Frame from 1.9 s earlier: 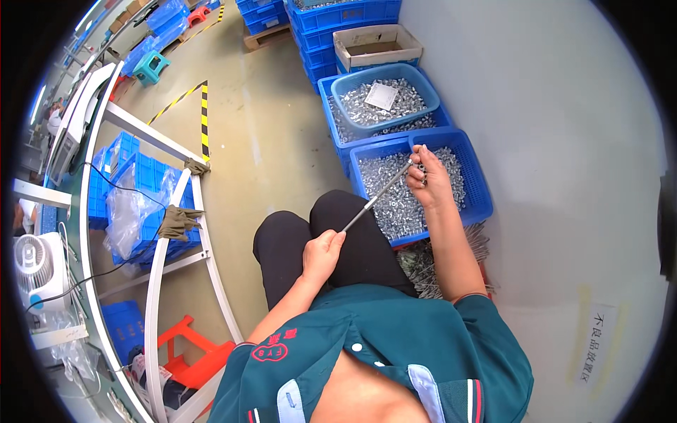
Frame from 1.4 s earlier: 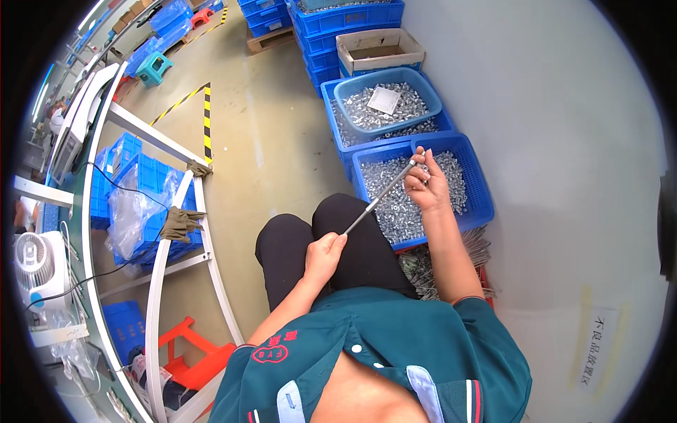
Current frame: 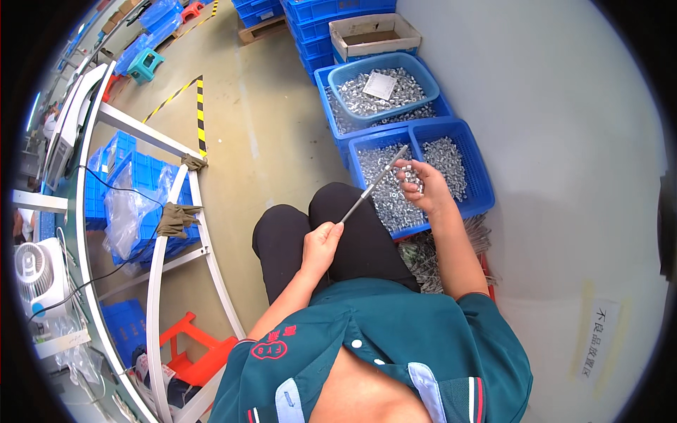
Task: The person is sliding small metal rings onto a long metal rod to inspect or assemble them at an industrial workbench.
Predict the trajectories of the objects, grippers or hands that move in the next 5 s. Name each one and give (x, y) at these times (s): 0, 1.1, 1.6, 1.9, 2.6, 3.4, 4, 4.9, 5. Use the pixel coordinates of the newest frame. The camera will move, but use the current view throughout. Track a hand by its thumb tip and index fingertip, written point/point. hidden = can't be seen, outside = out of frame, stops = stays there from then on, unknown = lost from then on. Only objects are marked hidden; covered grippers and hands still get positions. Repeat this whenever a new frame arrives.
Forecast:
long metal rod: hidden (379, 194) (375, 192) (374, 187) (373, 185) (372, 175) (369, 189) stops
handful of small metal rings: (411, 178) (431, 171) (433, 173) (432, 169) (429, 167) (408, 180) (413, 181) (421, 168) (421, 168)
right hand: (412, 162)/(399, 163) (428, 150)/(416, 151) (432, 153)/(422, 152) (430, 148)/(420, 147) (424, 144)/(408, 142) (409, 164)/(396, 167) (400, 165)/(400, 162) (416, 142)/(412, 144) (416, 142)/(411, 144)

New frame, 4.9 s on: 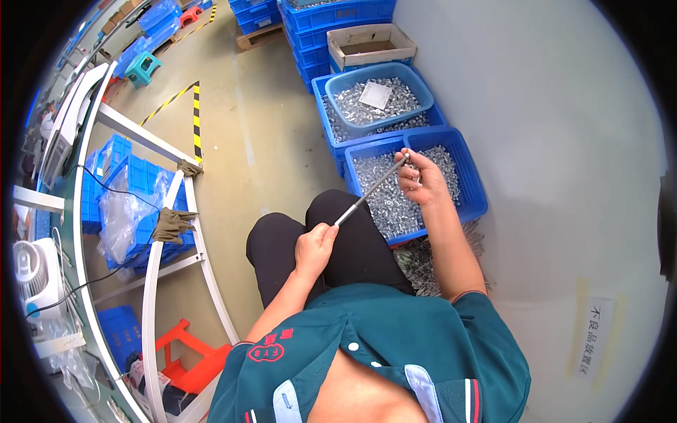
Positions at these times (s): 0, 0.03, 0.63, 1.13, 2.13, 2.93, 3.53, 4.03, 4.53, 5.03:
handful of small metal rings: (416, 176) (416, 175) (410, 173) (414, 180) (411, 177) (418, 174) (413, 173) (397, 199) (405, 183) (416, 173)
right hand: (412, 150)/(407, 152) (411, 150)/(406, 152) (402, 155)/(394, 158) (410, 165)/(400, 164) (395, 160)/(396, 165) (415, 154)/(406, 152) (408, 153)/(399, 152) (388, 180)/(378, 183) (404, 168)/(395, 169) (414, 157)/(403, 155)

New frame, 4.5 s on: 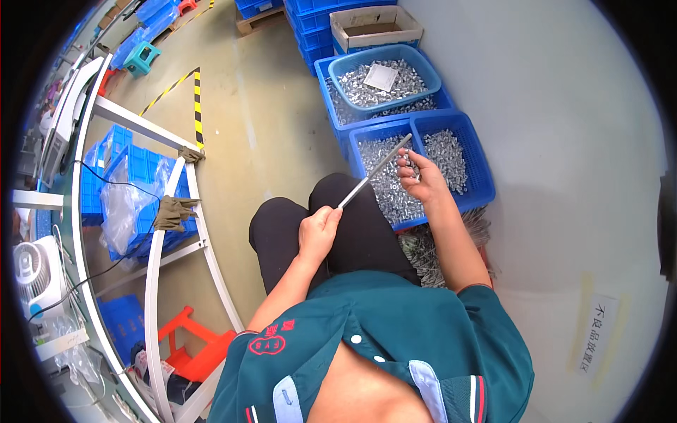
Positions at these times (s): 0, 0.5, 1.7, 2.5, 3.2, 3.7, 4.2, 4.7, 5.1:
handful of small metal rings: (411, 167) (423, 157) (428, 161) (428, 155) (421, 167) (428, 159) (415, 178) (430, 160) (427, 155)
right hand: (410, 152)/(401, 153) (421, 141)/(410, 138) (423, 140)/(416, 146) (409, 139)/(415, 141) (415, 149)/(405, 149) (423, 133)/(415, 138) (402, 156)/(391, 157) (423, 138)/(417, 139) (409, 144)/(411, 144)

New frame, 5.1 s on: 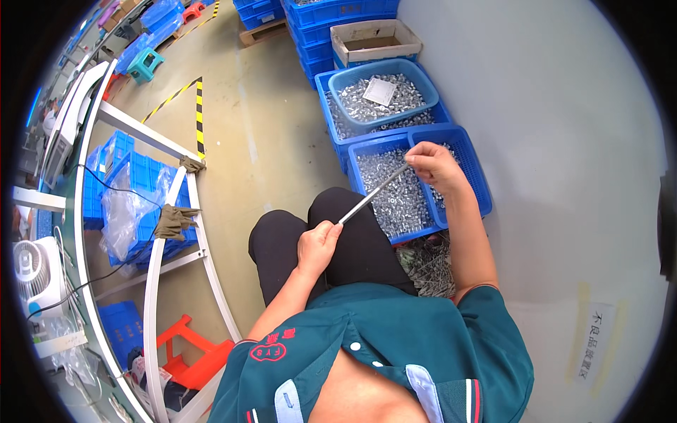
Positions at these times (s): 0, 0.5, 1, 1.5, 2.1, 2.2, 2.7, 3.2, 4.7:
handful of small metal rings: (425, 169) (408, 193) (422, 178) (421, 169) (424, 171) (420, 172) stops
right hand: (407, 159)/(409, 159) (405, 178)/(399, 180) (420, 154)/(411, 158) (409, 151)/(406, 156) (420, 146)/(399, 150) (419, 145)/(397, 147) (419, 149)/(399, 141) (413, 153)/(394, 157) (397, 169)/(396, 165)

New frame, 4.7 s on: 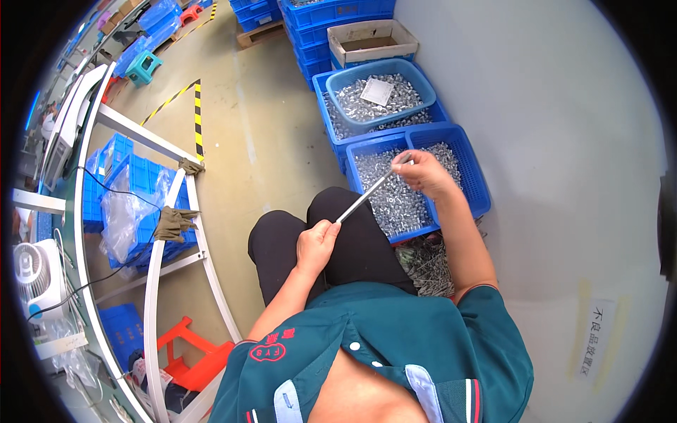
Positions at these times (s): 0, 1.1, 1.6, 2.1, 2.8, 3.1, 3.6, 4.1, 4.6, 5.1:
handful of small metal rings: (416, 172) (419, 171) (424, 173) (410, 188) (423, 169) (411, 173) (420, 176) (420, 169) (411, 194) (425, 170)
right hand: (395, 168)/(394, 164) (415, 149)/(407, 147) (412, 149)/(411, 154) (403, 173)/(392, 172) (417, 146)/(409, 154) (410, 148)/(392, 157) (415, 155)/(410, 161) (412, 145)/(406, 154) (401, 178)/(395, 172) (419, 147)/(415, 142)

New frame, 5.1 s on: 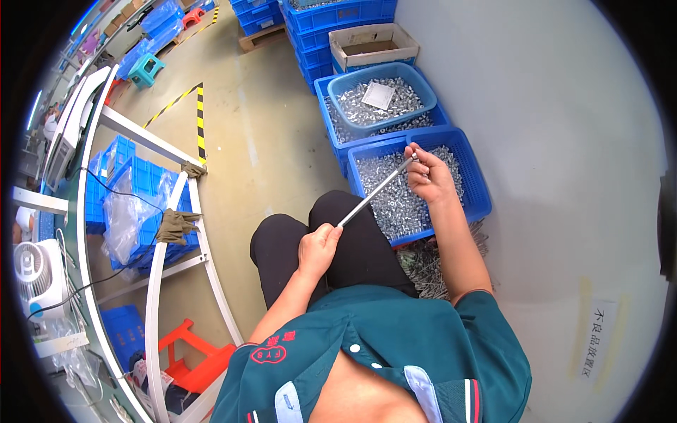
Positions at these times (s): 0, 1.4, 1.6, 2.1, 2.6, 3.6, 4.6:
handful of small metal rings: (425, 173) (425, 172) (424, 177) (421, 188) (421, 174) (421, 191) (422, 168)
right hand: (419, 150)/(415, 145) (416, 152)/(410, 153) (404, 157)/(407, 161) (412, 170)/(405, 165) (421, 145)/(411, 154) (412, 173)/(406, 166) (418, 147)/(411, 136)

